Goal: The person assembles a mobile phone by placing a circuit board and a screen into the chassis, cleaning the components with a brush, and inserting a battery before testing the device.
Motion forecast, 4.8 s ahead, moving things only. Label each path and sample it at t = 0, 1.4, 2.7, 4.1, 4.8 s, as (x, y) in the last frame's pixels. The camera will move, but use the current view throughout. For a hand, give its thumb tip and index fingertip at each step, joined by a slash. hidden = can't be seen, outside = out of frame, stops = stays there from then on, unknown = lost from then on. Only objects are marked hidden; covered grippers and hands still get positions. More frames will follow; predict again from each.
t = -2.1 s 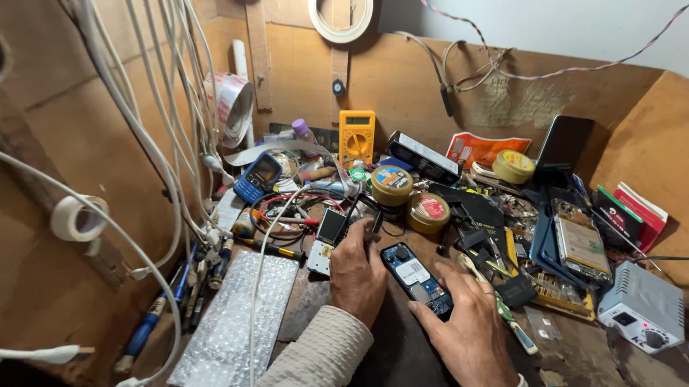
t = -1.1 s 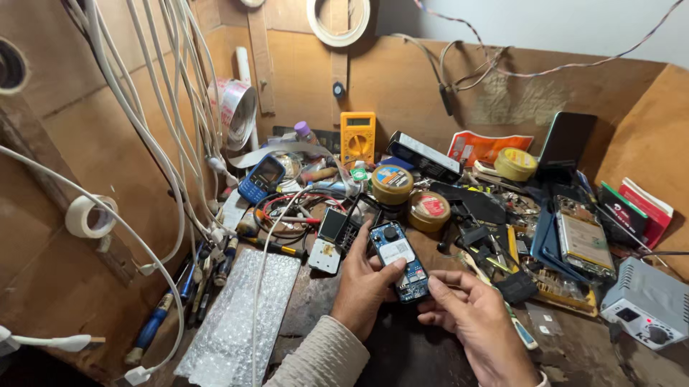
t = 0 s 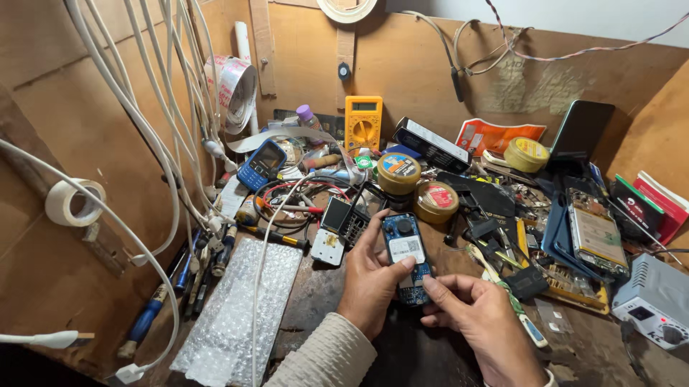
black keypad phone with blue circuit board: (408, 258) (420, 279) (420, 277) (403, 263) (401, 265)
left hand: (413, 261)/(389, 210) (421, 268)/(412, 226) (420, 267)/(419, 235) (412, 257)/(401, 234) (405, 247)/(400, 236)
right hand: (432, 284)/(423, 290) (431, 266)/(420, 261) (433, 248)/(434, 229) (428, 295)/(422, 297) (423, 300)/(418, 301)

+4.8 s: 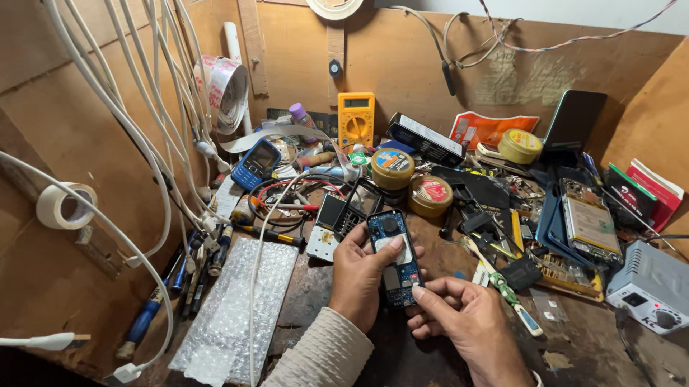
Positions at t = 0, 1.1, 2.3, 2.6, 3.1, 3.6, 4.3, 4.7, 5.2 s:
black keypad phone with blue circuit board: (396, 258) (405, 266) (429, 263) (429, 273) (398, 244) (396, 252) (397, 257) stops
left hand: (399, 240)/(395, 230) (408, 251)/(406, 222) (420, 249)/(438, 250) (431, 269)/(440, 265) (400, 245)/(401, 232) (398, 248)/(394, 232) (402, 254)/(400, 234) stops
right hand: (419, 293)/(414, 293) (447, 257)/(441, 256) (443, 226)/(438, 226) (438, 235)/(433, 235) (423, 277)/(427, 268) (421, 279)/(421, 280) (424, 285)/(425, 274) (422, 285)/(422, 274) (429, 276)/(424, 269)

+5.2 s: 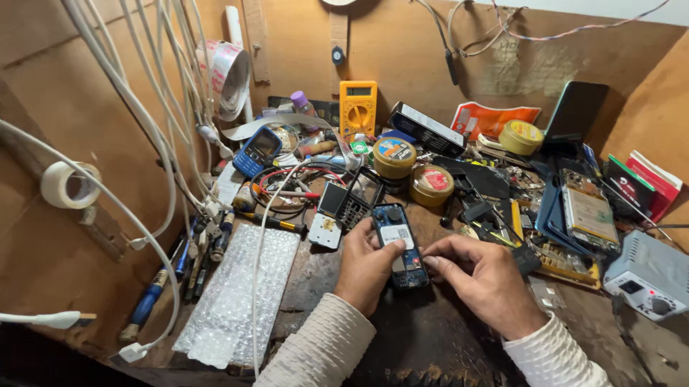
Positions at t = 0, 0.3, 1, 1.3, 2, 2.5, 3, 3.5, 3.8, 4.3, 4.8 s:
black phone back housing frame: (498, 234) (498, 234) (498, 234) (498, 234) (498, 234) (498, 234) (498, 234) (507, 226) (504, 188) (488, 249) (416, 247)
left hand: (401, 243)/(399, 222) (405, 244)/(399, 221) (405, 245)/(399, 222) (403, 245)/(399, 221) (402, 242)/(398, 218) (400, 237)/(402, 227) (399, 228)/(390, 208) (366, 206)/(391, 211) (369, 207)/(396, 215) (387, 216)/(397, 213) (370, 210)/(403, 212)
right hand: (431, 263)/(426, 256) (424, 262)/(426, 254) (417, 254)/(421, 249) (430, 262)/(423, 256) (431, 267)/(420, 258) (498, 249)/(505, 251) (511, 245)/(531, 228) (515, 251)/(530, 233) (539, 203)/(534, 195) (495, 208)/(493, 185) (417, 203)/(412, 191)

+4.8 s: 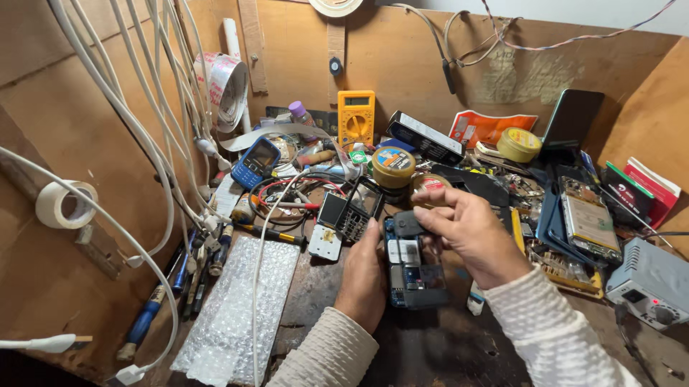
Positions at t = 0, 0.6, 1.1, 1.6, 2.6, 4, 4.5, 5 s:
black keypad phone with blue circuit board: (401, 261) (403, 261) (403, 262) (404, 262) (406, 259) (403, 262) (395, 248) (391, 239)
black phone back housing frame: (419, 259) (402, 258) (398, 260) (400, 261) (400, 257) (399, 261) (391, 248) (388, 240)
left hand: (371, 221)/(404, 223) (370, 221)/(398, 223) (368, 221)/(394, 221) (370, 221)/(398, 224) (397, 232)/(406, 218) (390, 220)/(395, 217) (374, 214)/(379, 209) (360, 207)/(367, 203)
right hand: (418, 214)/(412, 202) (403, 224)/(406, 208) (410, 313)/(392, 210) (409, 314)/(390, 215) (423, 223)/(421, 222) (413, 229)/(411, 230) (410, 248)/(407, 247) (419, 263)/(414, 259)

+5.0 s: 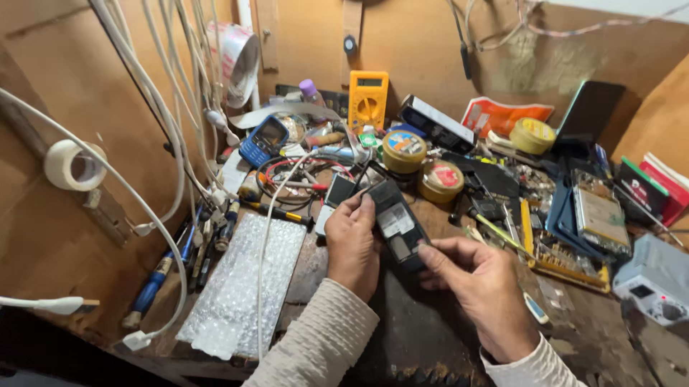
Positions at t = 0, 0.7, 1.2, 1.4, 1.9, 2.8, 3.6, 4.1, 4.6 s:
black keypad phone with blue circuit board: (397, 228) (389, 222) (382, 220) (382, 219) (428, 253) (447, 235) (439, 210) stops
black phone back housing frame: (397, 228) (389, 222) (382, 220) (382, 219) (428, 253) (447, 235) hidden hidden hidden
left hand: (367, 194)/(374, 190) (400, 209)/(391, 203) (388, 201)/(379, 199) (389, 201)/(384, 199) (431, 240)/(434, 209) (423, 229)/(427, 212) (419, 229)/(431, 213) (423, 236)/(435, 222) (421, 226)/(433, 220)
right hand: (426, 252)/(420, 248) (416, 245)/(419, 244) (401, 253)/(404, 245) (400, 254)/(408, 251) (440, 232)/(437, 228) (477, 224)/(470, 212) (458, 218)/(444, 217) (448, 233)/(436, 224) (445, 232)/(433, 221)

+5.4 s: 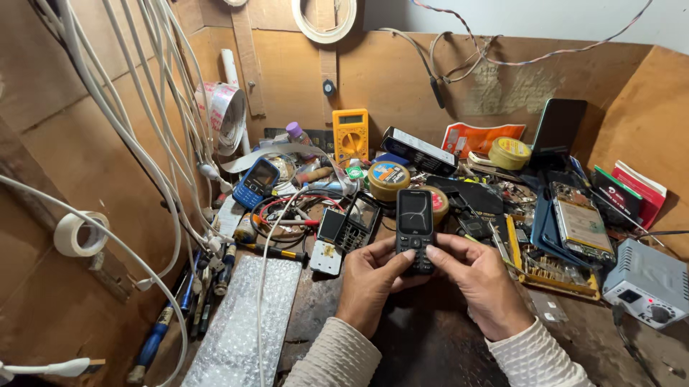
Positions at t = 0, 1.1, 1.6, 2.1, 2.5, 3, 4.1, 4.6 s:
left hand: (412, 252)/(417, 239) (400, 245)/(411, 239) (406, 252)/(408, 236) (407, 258)/(411, 236) (401, 255)/(414, 236) (402, 248)/(413, 238) (401, 255)/(415, 240) (406, 255)/(409, 241)

